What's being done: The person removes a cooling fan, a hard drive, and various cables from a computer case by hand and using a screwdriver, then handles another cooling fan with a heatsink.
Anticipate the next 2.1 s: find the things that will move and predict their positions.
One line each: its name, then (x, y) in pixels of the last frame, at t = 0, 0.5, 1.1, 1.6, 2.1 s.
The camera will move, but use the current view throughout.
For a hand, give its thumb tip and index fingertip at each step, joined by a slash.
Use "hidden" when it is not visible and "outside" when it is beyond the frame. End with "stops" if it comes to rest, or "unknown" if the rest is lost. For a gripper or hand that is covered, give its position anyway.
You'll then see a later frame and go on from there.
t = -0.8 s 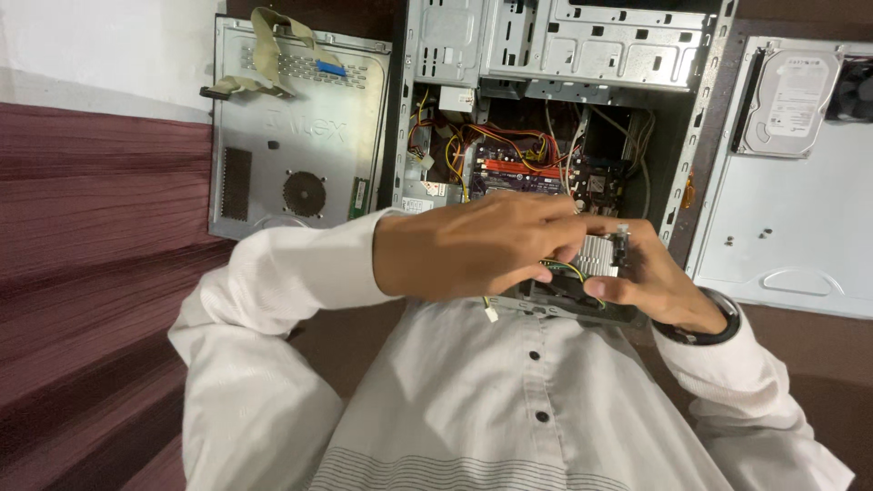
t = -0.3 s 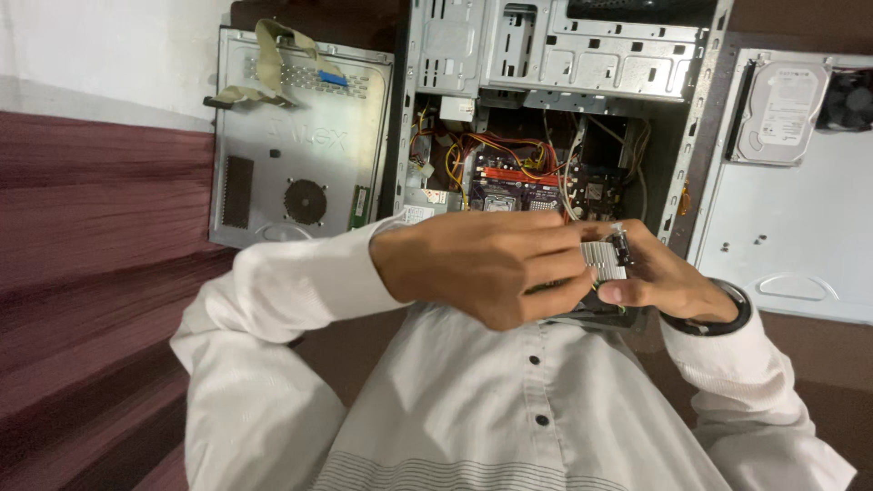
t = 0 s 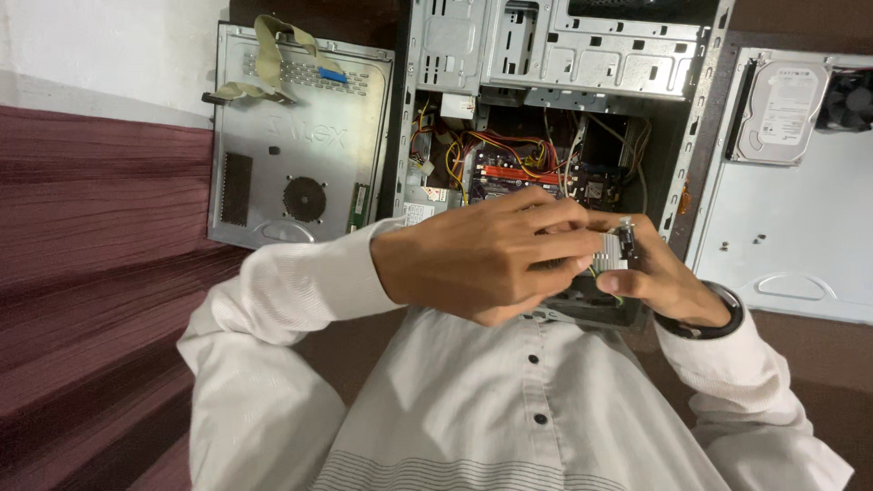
CPU cooling fan with aluminum heatsink: (599, 259) (614, 245) (621, 244) (633, 249) (646, 269)
left hand: (557, 283)/(577, 265) (589, 236)/(596, 257) (604, 252)/(598, 250) (608, 253)/(608, 258) (624, 272)/(615, 274)
right hand: (598, 281)/(558, 244) (603, 261)/(571, 224) (601, 259)/(593, 226) (608, 275)/(581, 210) (622, 289)/(583, 212)

